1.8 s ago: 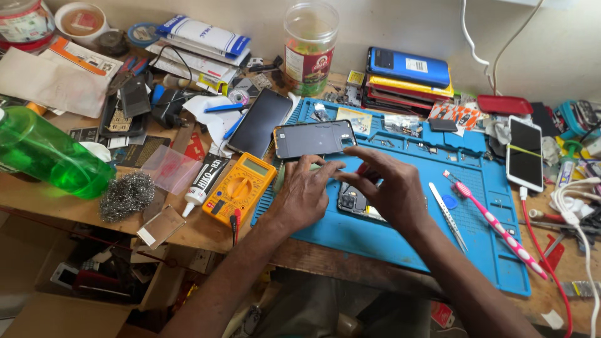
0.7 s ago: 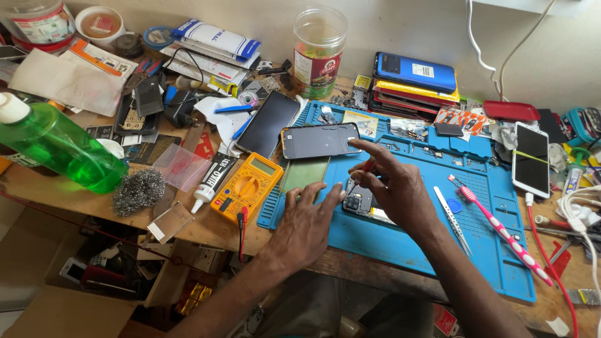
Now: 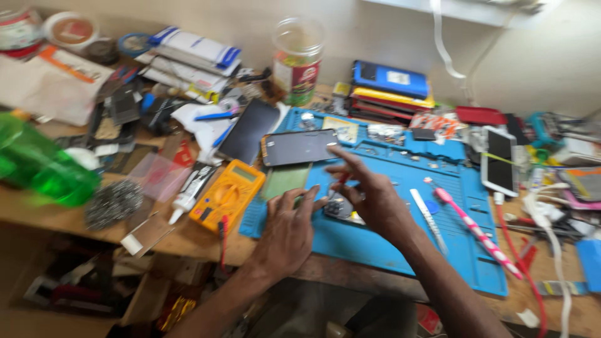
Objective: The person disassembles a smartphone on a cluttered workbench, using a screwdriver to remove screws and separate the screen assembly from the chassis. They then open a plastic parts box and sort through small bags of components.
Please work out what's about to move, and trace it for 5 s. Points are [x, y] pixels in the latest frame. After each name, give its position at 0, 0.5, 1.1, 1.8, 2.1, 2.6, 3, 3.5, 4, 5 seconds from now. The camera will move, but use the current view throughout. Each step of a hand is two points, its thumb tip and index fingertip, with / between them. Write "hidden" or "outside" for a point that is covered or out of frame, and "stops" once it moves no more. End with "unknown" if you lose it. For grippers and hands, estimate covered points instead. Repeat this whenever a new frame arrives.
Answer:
red-handled precision screwdriver: [342, 181] [401, 154] [401, 163] [372, 162] [365, 164] [362, 164] [362, 164] [344, 170] [345, 168] [345, 164]
left hand: [307, 221]/[317, 185] [306, 227]/[316, 192] [304, 224]/[310, 189] [308, 212]/[317, 179] [307, 204]/[318, 171] [310, 207]/[321, 173] [313, 206]/[327, 176] [329, 219]/[321, 174] stops
right hand: [334, 189]/[333, 147] [394, 155]/[420, 119] [394, 165]/[411, 135] [365, 157]/[383, 132] [358, 156]/[376, 137] [355, 158]/[374, 139] [354, 157]/[373, 139] [337, 177]/[343, 146] [333, 168]/[338, 139] [336, 166]/[335, 139]

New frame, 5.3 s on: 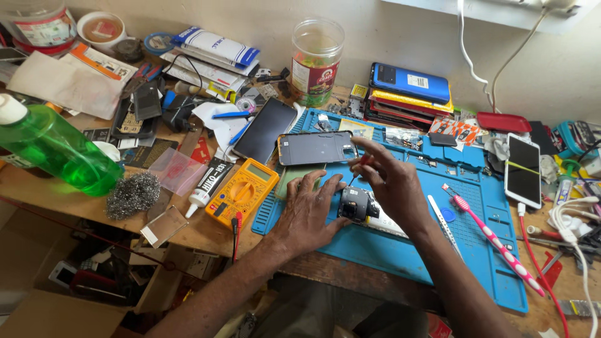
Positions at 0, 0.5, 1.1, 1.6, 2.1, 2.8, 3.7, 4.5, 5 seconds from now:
red-handled precision screwdriver: [362, 166] [370, 169] [358, 177] [386, 183] [380, 181] [380, 181] [380, 182] [379, 183] [376, 186]
left hand: [348, 219]/[339, 172] [327, 216]/[331, 164] [318, 199]/[323, 157] [323, 198]/[336, 187] [326, 200]/[336, 191] stops
right hand: [356, 164]/[356, 136] [365, 169]/[379, 142] [354, 176]/[363, 147] [375, 176]/[388, 156] [370, 176]/[384, 159] [370, 178]/[384, 160] [371, 178]/[386, 160] [370, 178]/[385, 160] [366, 184]/[386, 159]

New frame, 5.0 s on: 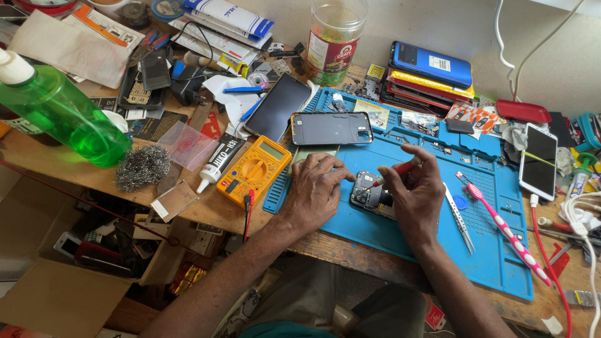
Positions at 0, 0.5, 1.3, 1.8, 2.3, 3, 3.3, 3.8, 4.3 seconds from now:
red-handled precision screwdriver: [391, 175] [376, 180] [381, 176] [377, 175] [444, 154] [446, 159] [420, 176] [411, 180] [409, 179]
left hand: [338, 186]/[350, 180] [341, 197]/[355, 169] [360, 208]/[363, 160] [361, 209]/[364, 163] [357, 213]/[357, 163] [361, 206]/[365, 167] [353, 182]/[363, 172] [349, 181]/[356, 170] [355, 185]/[365, 176]
right hand: [381, 172]/[403, 148] [366, 185]/[368, 157] [365, 178]/[369, 150] [383, 172]/[386, 142] [441, 151]/[459, 127] [453, 149]/[473, 125] [422, 167]/[434, 145] [410, 175]/[420, 153] [408, 174]/[419, 153]

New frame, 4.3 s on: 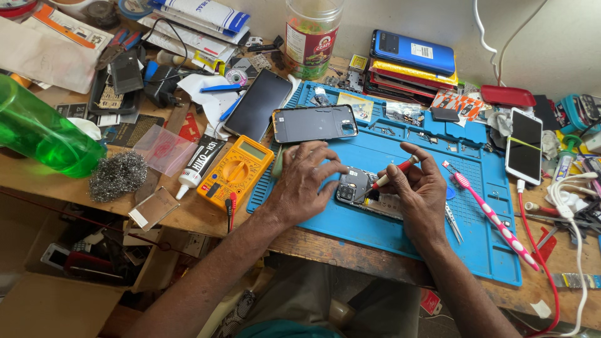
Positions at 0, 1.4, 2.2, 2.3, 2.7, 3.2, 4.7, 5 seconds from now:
red-handled precision screwdriver: [392, 174] [377, 189] [362, 188] [375, 187] [378, 180] [373, 180] [382, 156] [388, 150]
left hand: [338, 183]/[347, 172] [333, 208]/[348, 201] [341, 209]/[346, 156] [341, 208]/[344, 157] [342, 206]/[347, 157] [344, 205]/[347, 157] [344, 183]/[343, 172] [337, 170]/[339, 163]
right hand: [390, 169]/[401, 147] [371, 195]/[377, 166] [360, 194]/[356, 166] [362, 193]/[361, 166] [364, 189]/[367, 162] [380, 173]/[379, 147] [387, 156]/[404, 123] [396, 147]/[417, 114]

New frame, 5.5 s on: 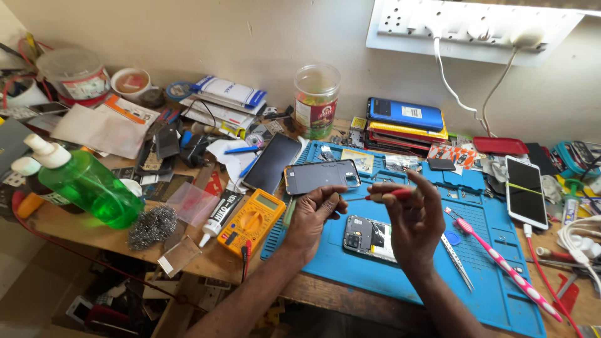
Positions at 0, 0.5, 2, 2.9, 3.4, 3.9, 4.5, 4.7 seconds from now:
red-handled precision screwdriver: [381, 196] [376, 198] [374, 201] [363, 200] [364, 196] [365, 192] [363, 198] [394, 187]
left hand: [337, 197]/[347, 191] [339, 195]/[348, 194] [341, 223]/[347, 210] [339, 115]/[337, 104] [338, 120]/[338, 111] [337, 121]/[334, 112] stops
right hand: [386, 196]/[407, 168] [380, 203]/[398, 176] [370, 205]/[378, 175] [359, 206]/[356, 178] [355, 201]/[356, 177] [358, 199]/[358, 172] [362, 204]/[354, 181] [398, 186]/[406, 156]

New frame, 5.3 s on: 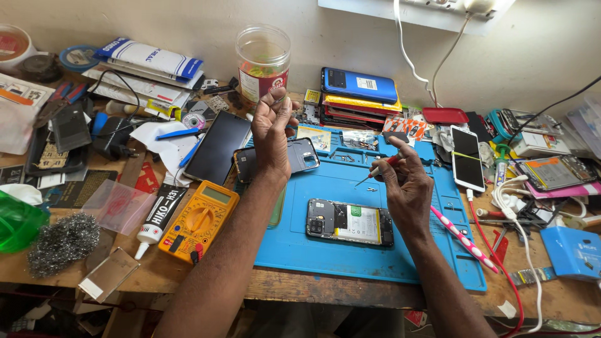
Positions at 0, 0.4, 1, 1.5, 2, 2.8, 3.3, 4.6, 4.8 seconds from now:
red-handled precision screwdriver: [379, 169] [378, 170] [353, 188] [352, 190] [352, 190] [350, 192] [330, 200] [332, 197] [335, 193]
right hand: [379, 165]/[390, 140] [379, 166]/[390, 142] [362, 177]/[369, 155] [360, 182]/[367, 162] [359, 184]/[365, 163] [358, 184]/[365, 164] [326, 209]/[325, 183] [334, 197]/[326, 174] [331, 199]/[325, 174]

